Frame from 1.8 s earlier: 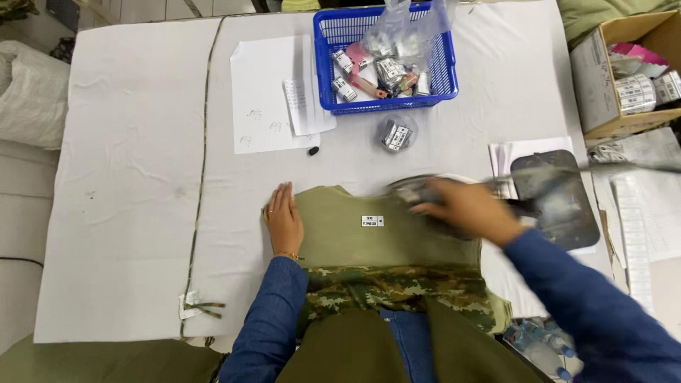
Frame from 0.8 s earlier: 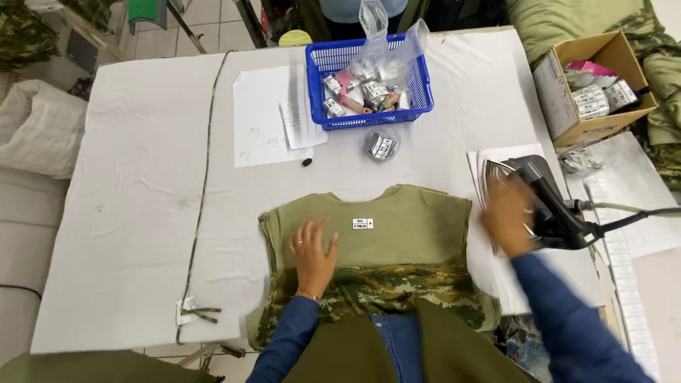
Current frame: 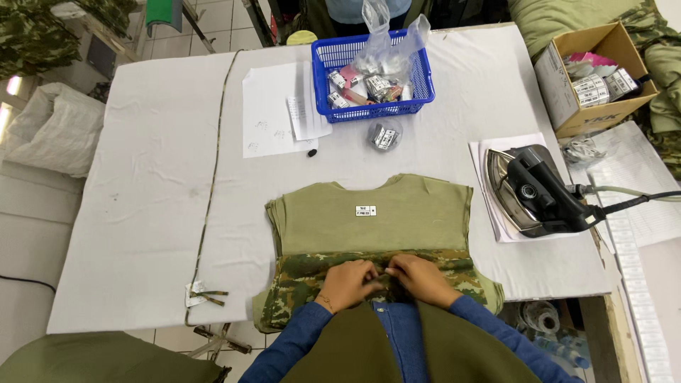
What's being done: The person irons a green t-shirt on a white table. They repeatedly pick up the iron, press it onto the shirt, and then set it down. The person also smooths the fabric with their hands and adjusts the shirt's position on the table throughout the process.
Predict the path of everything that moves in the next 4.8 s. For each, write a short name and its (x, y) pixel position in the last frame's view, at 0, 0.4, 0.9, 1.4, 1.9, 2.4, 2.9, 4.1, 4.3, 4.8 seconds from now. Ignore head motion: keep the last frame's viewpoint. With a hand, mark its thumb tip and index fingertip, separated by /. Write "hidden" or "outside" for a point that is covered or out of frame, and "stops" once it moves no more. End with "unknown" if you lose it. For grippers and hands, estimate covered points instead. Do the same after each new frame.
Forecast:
green and camouflage shirt panel: (381, 277) (380, 274) (382, 274) (390, 284) (371, 280) (365, 276) (374, 281) (376, 234) stops
left hand: (381, 284)/(373, 277) (381, 281)/(371, 266) (332, 278)/(334, 273) (337, 280)/(338, 289) (352, 284)/(341, 286) (329, 277)/(332, 270) (303, 285)/(316, 275) (297, 188)/(296, 185) (303, 187)/(300, 189) (329, 222)/(324, 219)
right hand: (389, 269)/(396, 275) (388, 261)/(396, 265) (446, 269)/(433, 260) (452, 295)/(448, 289) (372, 274)/(376, 275) (350, 283)/(354, 265) (441, 263)/(432, 248) (457, 179)/(448, 182) (438, 186)/(433, 183) (391, 251)/(397, 249)

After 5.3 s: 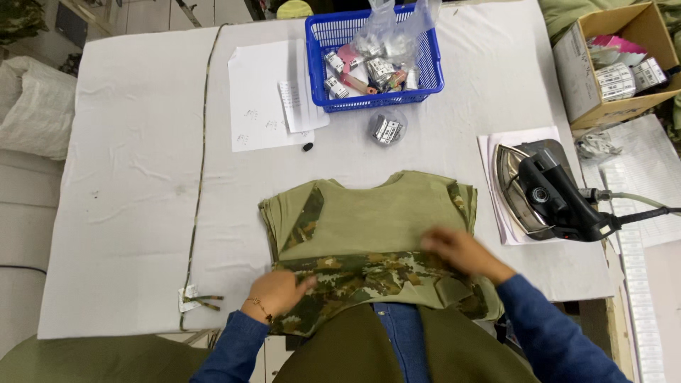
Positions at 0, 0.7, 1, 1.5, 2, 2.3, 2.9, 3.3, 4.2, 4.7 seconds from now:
black steam iron: (547, 195) (547, 195) (547, 195) (547, 195) (547, 195) (547, 195) (544, 195) (397, 203) (551, 199) (549, 200)
left hand: (318, 279)/(289, 299) (330, 211)/(316, 189) (332, 207)/(320, 183) (354, 215)/(324, 187) (358, 219)/(325, 186) (357, 218)/(325, 186) (311, 203)/(293, 186) (287, 199)/(288, 186) (346, 248)/(344, 230) (371, 282)/(371, 270)
right hand: (426, 245)/(420, 240) (392, 133)/(393, 128) (373, 196)/(386, 193) (380, 212)/(396, 200) (376, 212)/(394, 203) (375, 213)/(393, 203) (529, 163)/(552, 151) (362, 223)/(363, 199) (519, 182)/(513, 169) (387, 277)/(396, 271)

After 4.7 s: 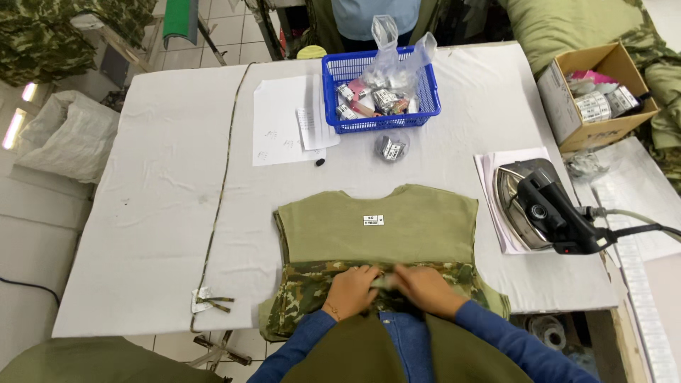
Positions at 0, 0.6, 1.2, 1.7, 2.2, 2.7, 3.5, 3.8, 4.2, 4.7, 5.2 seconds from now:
black steam iron: (546, 210) (546, 210) (546, 210) (546, 210) (546, 210) (546, 210) (546, 210) (546, 210) (546, 210) (541, 207) (388, 208)
green and camouflage shirt panel: (383, 287) (377, 247) stops
small white printed label: hidden hidden hidden hidden hidden (404, 154) (374, 218) stops
left hand: (378, 290)/(377, 277) (310, 208)/(305, 214) (307, 198)/(297, 187) (346, 216)/(333, 194) (346, 217)/(332, 196) (347, 219)/(334, 197) (363, 220)/(340, 196) (364, 222)/(340, 196) (364, 223)/(340, 197) (311, 210)/(302, 198) (298, 211)/(298, 201)
right hand: (393, 282)/(402, 278) (437, 218)/(444, 205) (441, 196)/(443, 181) (391, 163)/(399, 150) (396, 159)/(397, 154) (406, 157)/(408, 155) (383, 222)/(400, 218) (383, 222)/(400, 218) (381, 220)/(401, 218) (527, 180)/(551, 189) (354, 221)/(356, 202)

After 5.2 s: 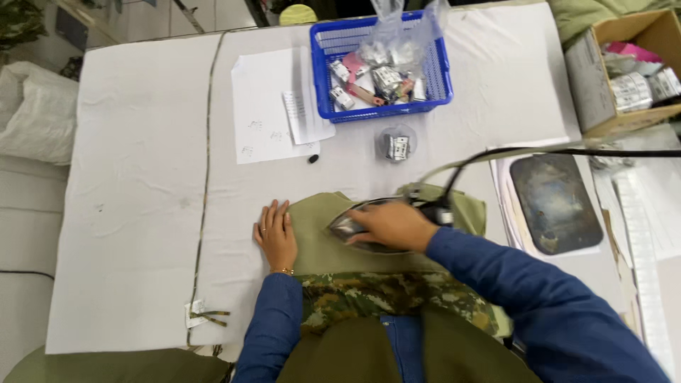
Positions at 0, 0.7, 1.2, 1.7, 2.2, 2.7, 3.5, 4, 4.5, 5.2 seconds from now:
black steam iron: (388, 224) (551, 210) (557, 214) stops
green and camouflage shirt panel: hidden hidden (380, 300) (381, 301) (377, 290) (379, 257) (375, 251) stops
left hand: (288, 216)/(288, 204) (285, 217)/(285, 205) (386, 305)/(378, 285) (382, 309)/(378, 301) (359, 276)/(362, 261) (295, 216)/(287, 211) (321, 210)/(316, 197) (333, 214)/(320, 190) (417, 292)/(411, 276) (359, 228)/(325, 198)
right hand: (351, 243)/(352, 218) (532, 177)/(559, 187) (393, 288)/(399, 293) (390, 317)/(394, 311) (382, 283)/(389, 273) (457, 232)/(458, 215) (426, 215)/(429, 208) (403, 151)/(402, 144) (372, 235)/(394, 231) (379, 226)/(401, 220)

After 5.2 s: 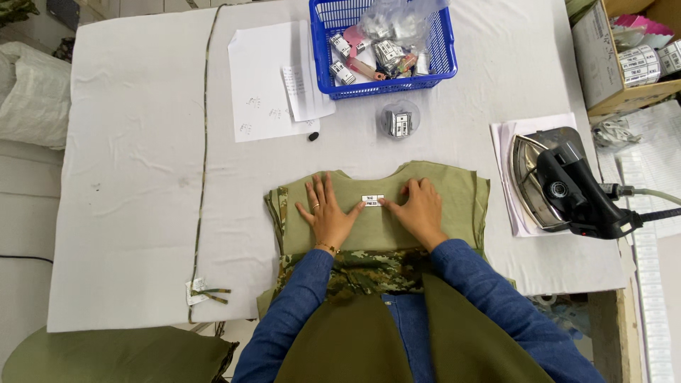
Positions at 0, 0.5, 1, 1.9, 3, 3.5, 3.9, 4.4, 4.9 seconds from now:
black steam iron: (564, 188) (564, 188) (564, 188) (387, 194) (566, 190) stops
green and camouflage shirt panel: hidden hidden hidden hidden (385, 271) (386, 270) (381, 270) (379, 229) (377, 230)
left hand: (362, 205)/(328, 175) (359, 203)/(327, 178) (331, 197)/(313, 178) (275, 198)/(276, 184) (394, 292)/(385, 281) (374, 281)/(376, 270) (318, 261)/(324, 253) (299, 181)/(300, 184) (363, 200)/(361, 200)
right hand: (383, 202)/(405, 196) (379, 200)/(404, 197) (517, 150)/(544, 160) (352, 209)/(361, 183) (398, 278)/(401, 279) (397, 263)/(404, 265) (459, 251)/(446, 240) (459, 180)/(463, 174) (418, 189)/(421, 178)

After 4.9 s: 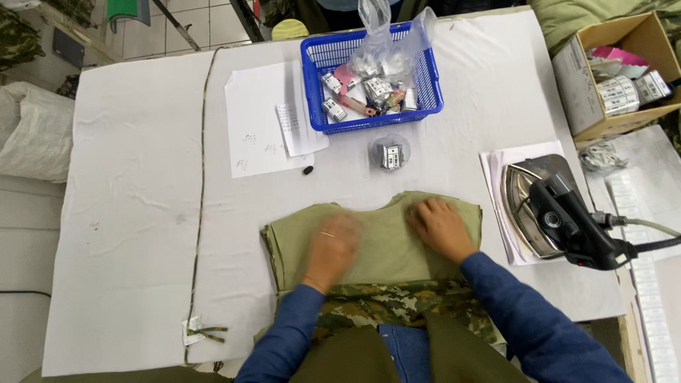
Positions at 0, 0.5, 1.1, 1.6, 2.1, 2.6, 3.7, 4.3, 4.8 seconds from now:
black steam iron: (558, 218) (558, 218) (558, 218) (558, 218) (558, 218) (558, 218) (477, 211) (564, 222) (564, 222)
left hand: (358, 234)/(357, 233) (317, 228)/(295, 212) (335, 234)/(316, 210) (361, 238)/(329, 208) (362, 239)/(330, 208) (322, 227)/(300, 207) (279, 225)/(280, 217) (316, 259)/(315, 252) (378, 317)/(378, 311)
right hand: (413, 219)/(416, 208) (394, 159)/(394, 149) (371, 238)/(386, 227) (377, 235)/(395, 219) (376, 236)/(396, 220) (517, 182)/(544, 182) (433, 199)/(443, 184) (426, 247)/(432, 248) (391, 337)/(394, 313)

